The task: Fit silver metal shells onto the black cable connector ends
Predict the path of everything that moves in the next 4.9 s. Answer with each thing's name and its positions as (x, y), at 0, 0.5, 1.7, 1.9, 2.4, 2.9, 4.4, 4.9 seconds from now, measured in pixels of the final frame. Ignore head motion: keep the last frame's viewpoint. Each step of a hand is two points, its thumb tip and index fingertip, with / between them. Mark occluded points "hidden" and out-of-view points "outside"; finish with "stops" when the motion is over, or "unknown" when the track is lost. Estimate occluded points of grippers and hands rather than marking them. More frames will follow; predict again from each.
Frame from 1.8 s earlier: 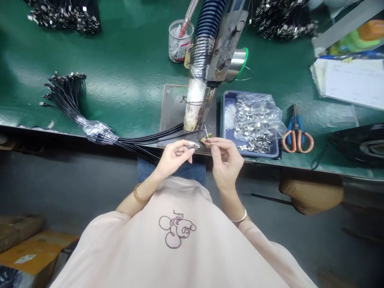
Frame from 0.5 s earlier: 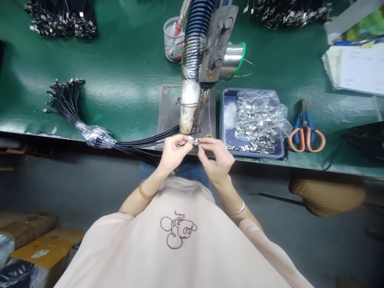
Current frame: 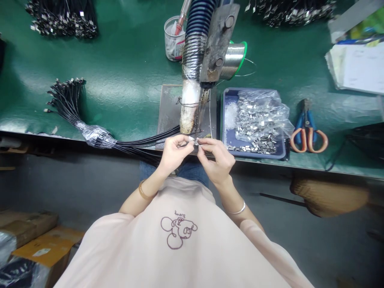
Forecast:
left hand: (199, 142)/(195, 145) (199, 139)/(195, 144) (197, 144)/(194, 147) (198, 143)/(194, 146) (196, 144)/(193, 147) (199, 147)/(193, 153) (199, 140)/(194, 145) (198, 141)/(193, 146)

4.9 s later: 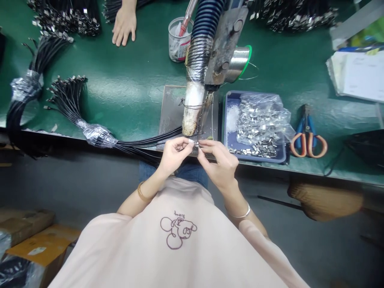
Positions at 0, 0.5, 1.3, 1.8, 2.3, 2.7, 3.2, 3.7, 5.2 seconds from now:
black cable with connector end: (184, 146) (185, 152) (188, 158) hidden hidden hidden hidden hidden hidden
black cable with connector end: hidden hidden hidden (184, 152) (186, 153) (187, 155) (186, 152) (186, 147) (181, 160)
silver metal shell: (196, 144) (197, 152) (201, 157) hidden hidden hidden hidden hidden hidden
silver metal shell: hidden hidden hidden (234, 141) (200, 148) (198, 152) (199, 148) (198, 146) hidden
strand of solder wire: (212, 126) (219, 127) (236, 112) (222, 119) (212, 125) (211, 128) (212, 127) (214, 126) (238, 101)
left hand: (200, 143)/(194, 148) (199, 152)/(194, 157) (199, 160)/(200, 159) (198, 152)/(191, 158) (195, 154)/(190, 158) (196, 156)/(191, 161) (197, 154)/(197, 155) (201, 147)/(195, 150) (191, 161)/(190, 162)
right hand: (200, 148)/(198, 153) (212, 149)/(209, 147) (233, 141)/(236, 145) (229, 141)/(233, 144) (203, 150)/(202, 150) (201, 151)/(199, 151) (212, 148)/(213, 148) (202, 150)/(199, 155) (251, 145)/(257, 151)

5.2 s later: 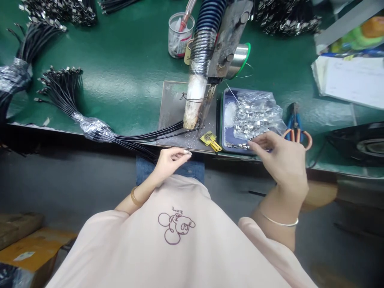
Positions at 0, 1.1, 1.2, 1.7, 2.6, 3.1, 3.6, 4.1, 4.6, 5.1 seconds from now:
black cable with connector end: (181, 155) (183, 146) (183, 147) (186, 148) (187, 152) (185, 145) stops
silver metal shell: (248, 143) (202, 144) (199, 143) (198, 143) (198, 150) (197, 145) stops
strand of solder wire: (235, 98) (204, 131) (203, 130) (204, 126) (202, 130) (210, 130) (206, 130) stops
left hand: (190, 156)/(189, 157) (198, 143)/(190, 153) (199, 144)/(192, 151) (198, 147)/(195, 150) (200, 151)/(193, 155) (202, 142)/(193, 147) (201, 145)/(194, 147) (199, 146)/(194, 148) (199, 147)/(193, 149) (203, 147)/(194, 151)
right hand: (248, 140)/(252, 145) (205, 144)/(205, 149) (201, 145)/(200, 148) (200, 146)/(198, 149) (202, 151)/(198, 154) (210, 144)/(208, 147) (206, 144)/(203, 147) (204, 145)/(203, 147) (200, 147)/(197, 148) (201, 149)/(196, 149)

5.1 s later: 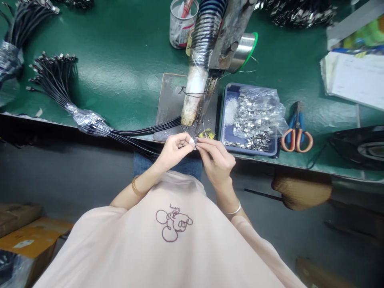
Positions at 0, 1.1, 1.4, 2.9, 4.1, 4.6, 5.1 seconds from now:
silver metal shell: (196, 144) (196, 139) (196, 138) (196, 134) (196, 135) (195, 138) (196, 135)
left hand: (200, 145)/(191, 148) (201, 138)/(192, 143) (197, 138)/(193, 141) (196, 135)/(194, 137) (193, 136)/(194, 140) (192, 140)/(192, 144) (194, 136)/(193, 140)
right hand: (198, 146)/(194, 146) (199, 144)/(197, 146) (199, 142)/(195, 145) (198, 139)/(195, 140) stops

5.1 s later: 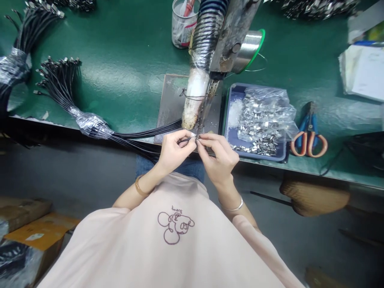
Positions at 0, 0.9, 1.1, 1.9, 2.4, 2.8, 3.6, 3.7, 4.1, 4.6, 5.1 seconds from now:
black cable with connector end: (186, 140) (184, 147) (184, 148) (185, 139) (185, 139) (185, 139) (185, 147) (185, 149) (185, 154) (193, 161) hidden
silver metal shell: (197, 138) (197, 147) (197, 146) (197, 140) (197, 139) (197, 138) (196, 148) (198, 149) (197, 152) (205, 166) hidden
strand of solder wire: (204, 128) (200, 133) (198, 135) (216, 117) (214, 114) (214, 114) (219, 119) (221, 120) (219, 121) (236, 93) (242, 94)
left hand: (195, 140)/(195, 144) (203, 149)/(193, 151) (203, 150)/(195, 151) (199, 141)/(192, 143) (195, 139)/(193, 144) (195, 139)/(192, 143) (198, 148)/(193, 153) (197, 149)/(195, 153) (194, 156)/(195, 158) (204, 167)/(207, 169) (202, 148)/(189, 154)
right hand: (199, 140)/(197, 145) (200, 148)/(197, 148) (201, 146)/(199, 151) (201, 145)/(198, 149) (200, 143)/(199, 147) (200, 143)/(199, 148) (212, 147)/(211, 145) (204, 150)/(202, 147) (215, 149)/(213, 153) (229, 131)/(231, 134) (240, 132)/(241, 137)

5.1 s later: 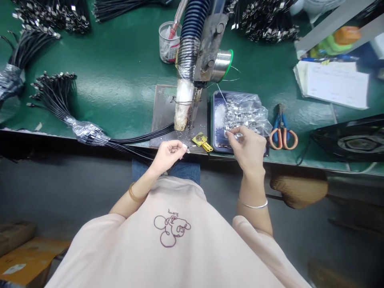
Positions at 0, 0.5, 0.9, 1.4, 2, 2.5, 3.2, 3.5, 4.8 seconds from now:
silver metal shell: (227, 132) (215, 140) (193, 143) (193, 147) (195, 147) (194, 150) (193, 149) (193, 149) (190, 141)
strand of solder wire: (224, 100) (215, 117) (208, 121) (208, 121) (208, 122) (208, 122) (208, 123) (209, 123) (201, 120)
left hand: (195, 148)/(184, 155) (191, 148)/(186, 152) (188, 148)/(187, 155) (189, 149)/(188, 156) (189, 151)/(189, 156) (190, 152)/(187, 157) (188, 150)/(190, 156) (190, 152)/(191, 158) (189, 144)/(189, 146)
right hand: (227, 133)/(228, 137) (215, 139)/(217, 140) (196, 146)/(194, 143) (195, 148)/(191, 145) (198, 147)/(194, 144) (196, 146)/(197, 153) (196, 146)/(191, 145) (196, 148)/(191, 146) (194, 143)/(195, 146)

